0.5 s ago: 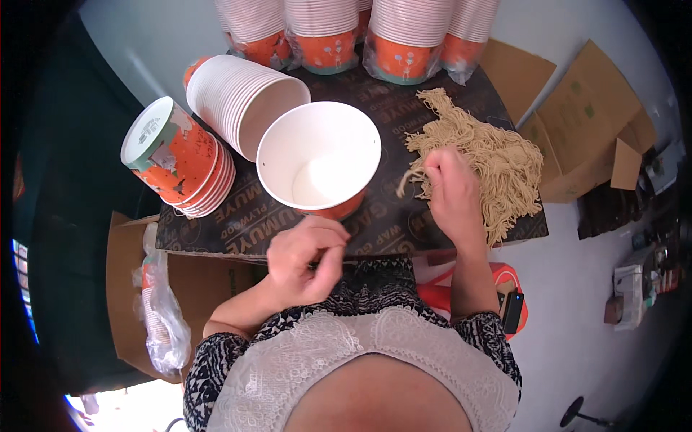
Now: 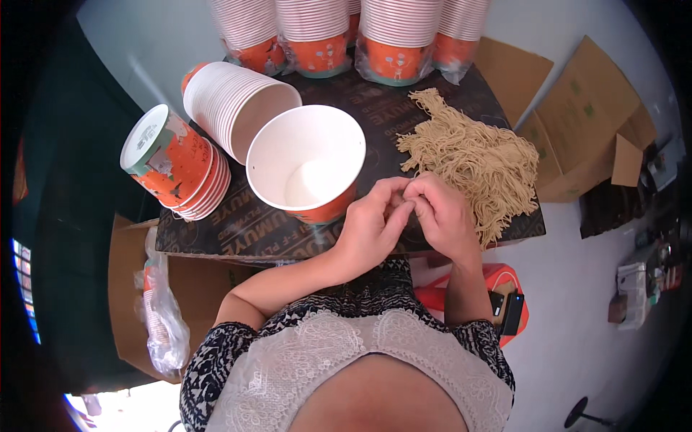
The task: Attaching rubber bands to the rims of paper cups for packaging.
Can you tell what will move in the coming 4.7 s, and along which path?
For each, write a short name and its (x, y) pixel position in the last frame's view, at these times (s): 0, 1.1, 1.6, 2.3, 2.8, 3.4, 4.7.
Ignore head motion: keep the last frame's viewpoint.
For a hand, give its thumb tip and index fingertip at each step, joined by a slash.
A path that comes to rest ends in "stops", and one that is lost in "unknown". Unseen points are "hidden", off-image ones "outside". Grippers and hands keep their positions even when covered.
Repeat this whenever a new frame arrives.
short piece of tan string: hidden (383, 210) (357, 189) (354, 182) (353, 180) (357, 210) (354, 182)
left hand: (407, 211)/(404, 188) (349, 189)/(348, 166) (298, 199)/(303, 196) (334, 179)/(340, 170) (337, 179)/(344, 172) (339, 193)/(315, 209) (314, 160)/(311, 161)
right hand: (413, 199)/(413, 196) (388, 217)/(388, 218) (360, 194)/(366, 202) (357, 186)/(365, 195) (356, 183)/(363, 191) (367, 209)/(367, 211) (356, 188)/(364, 192)

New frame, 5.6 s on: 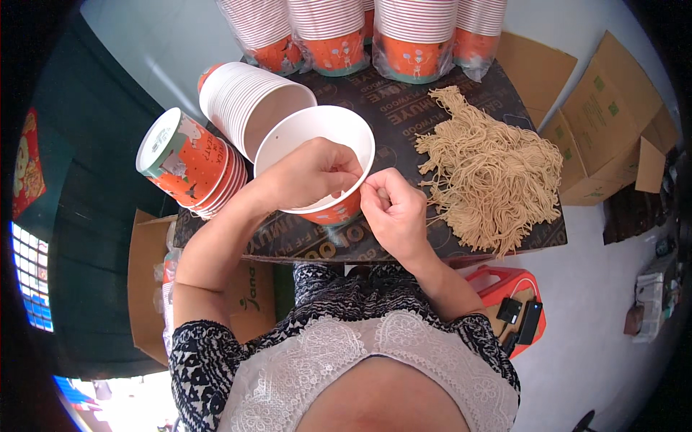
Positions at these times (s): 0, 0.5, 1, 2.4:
short piece of tan string: (363, 180) (362, 206) (370, 179) (376, 180)
left hand: (351, 184)/(354, 184) (341, 174)/(335, 177) (356, 184)/(349, 194) (372, 189)/(370, 186)
right hand: (363, 190)/(370, 191) (383, 218)/(388, 215) (376, 176)/(371, 175) (383, 192)/(386, 187)

